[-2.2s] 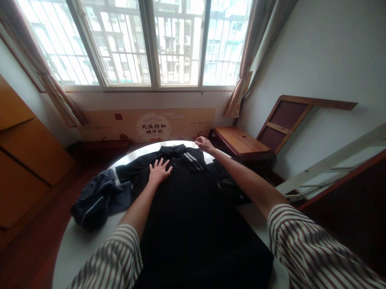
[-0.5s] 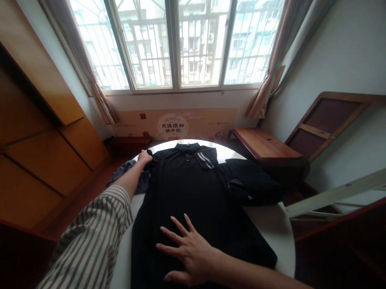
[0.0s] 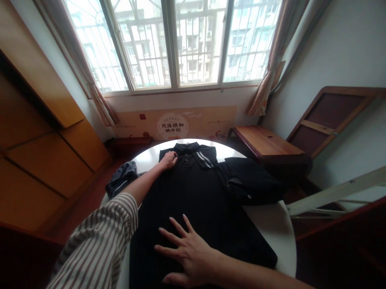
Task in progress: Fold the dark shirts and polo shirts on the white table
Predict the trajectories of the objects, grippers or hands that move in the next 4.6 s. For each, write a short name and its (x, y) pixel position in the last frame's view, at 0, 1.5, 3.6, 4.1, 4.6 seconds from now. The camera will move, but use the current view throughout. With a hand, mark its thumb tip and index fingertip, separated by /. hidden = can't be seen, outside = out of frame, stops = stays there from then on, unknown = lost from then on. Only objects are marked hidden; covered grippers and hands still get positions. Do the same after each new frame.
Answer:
black polo shirt with white stripes: (190, 205) (189, 230) (191, 243) (188, 204) (185, 191)
left hand: (177, 160)/(175, 155) outside unknown
right hand: outside/(154, 248) outside outside (249, 164)/(248, 163) (224, 156)/(222, 157)

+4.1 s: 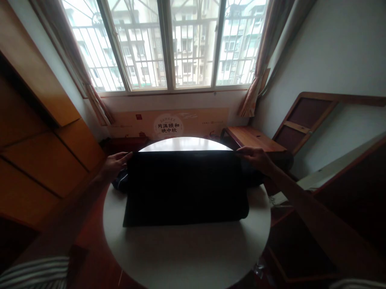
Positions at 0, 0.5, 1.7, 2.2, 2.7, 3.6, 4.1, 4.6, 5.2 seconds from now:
black polo shirt with white stripes: (187, 187) (183, 182) (182, 177) (175, 223) (183, 216) (182, 211) (187, 214) (210, 200) (212, 205)
left hand: (134, 154)/(134, 156) (154, 152)/(151, 155) (138, 198)/(149, 194) (123, 151)/(128, 149) (166, 180)/(166, 173) (144, 203)/(140, 199) (166, 191)/(159, 171) (251, 233)/(242, 202) (190, 180)/(182, 171)
right hand: (235, 153)/(235, 153) (217, 151)/(215, 152) (225, 189)/(215, 188) (241, 149)/(237, 142) (187, 182)/(187, 175) (170, 231)/(166, 210) (179, 177)/(172, 178) (205, 171)/(205, 167) (221, 262)/(212, 219)

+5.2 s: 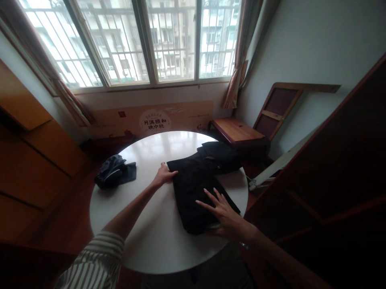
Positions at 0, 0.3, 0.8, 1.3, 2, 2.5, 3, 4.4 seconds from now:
black polo shirt with white stripes: (198, 191) (179, 187) (173, 184) (174, 185) (177, 188) (177, 188) (175, 186) (174, 186)
left hand: (177, 171)/(169, 163) (164, 166)/(158, 157) (170, 216)/(173, 202) (175, 215)/(184, 202) (170, 200)/(175, 193) (170, 218)/(176, 203) (199, 211)/(205, 196) (198, 212)/(204, 198)
right hand: (207, 237)/(198, 202) (179, 229)/(175, 204) (182, 176)/(185, 164) (189, 166)/(191, 160) (162, 167)/(160, 163) (157, 161)/(157, 156) (185, 152)/(187, 153) (181, 162)/(182, 156)

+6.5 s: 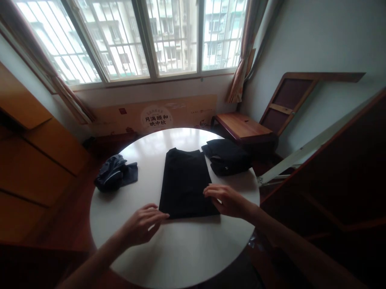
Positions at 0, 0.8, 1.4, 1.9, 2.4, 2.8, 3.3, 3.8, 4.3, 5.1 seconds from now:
black polo shirt with white stripes: (187, 183) (188, 183) (186, 180) (187, 185) (189, 186) (190, 187) (192, 189) (191, 185) (192, 190) (192, 188)
left hand: (160, 220)/(171, 218) (196, 164)/(198, 157) (206, 207)/(211, 199) (210, 210)/(214, 204) (210, 220)/(216, 210) (196, 225)/(197, 215) (187, 225)/(179, 222) (213, 218)/(221, 211) (212, 226)/(228, 222) unknown
right hand: (212, 198)/(203, 201) (175, 217)/(173, 201) (212, 178)/(207, 175) (190, 166)/(188, 160) (190, 154)/(190, 154) (178, 152)/(179, 152) (174, 152)/(176, 151) (195, 154)/(196, 150) (170, 160)/(172, 153) (202, 193)/(214, 182)

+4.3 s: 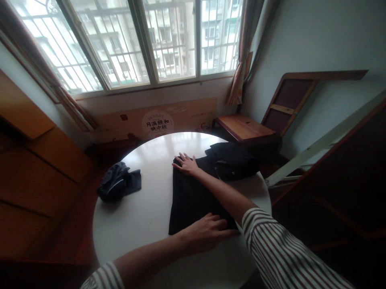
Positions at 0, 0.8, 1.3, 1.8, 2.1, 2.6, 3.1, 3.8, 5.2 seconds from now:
black polo shirt with white stripes: (198, 197) (199, 197) (197, 197) (195, 202) (192, 222) (186, 197) (184, 196) (183, 196) (235, 153)
right hand: (173, 166)/(175, 158) (209, 200)/(220, 188) unknown

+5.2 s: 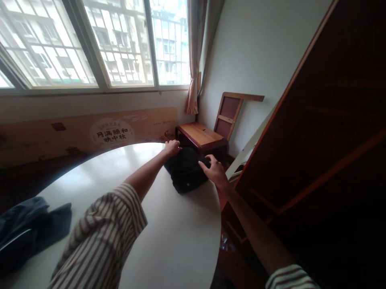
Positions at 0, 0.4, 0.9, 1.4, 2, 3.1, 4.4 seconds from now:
navy shirt with white piping: (30, 229) (30, 229) (30, 229) (28, 228) (130, 203) (122, 213) hidden
left hand: (187, 146)/(185, 146) (199, 171)/(196, 161) (160, 211)/(164, 202) (60, 216)/(50, 215) (101, 196)/(108, 188) (43, 204)/(55, 197) (115, 219)/(114, 191)
right hand: (200, 161)/(204, 156) (172, 160)/(173, 156) (159, 167)/(156, 165) (154, 207)/(151, 212) (147, 200)/(142, 190) (156, 179)/(153, 179) unknown

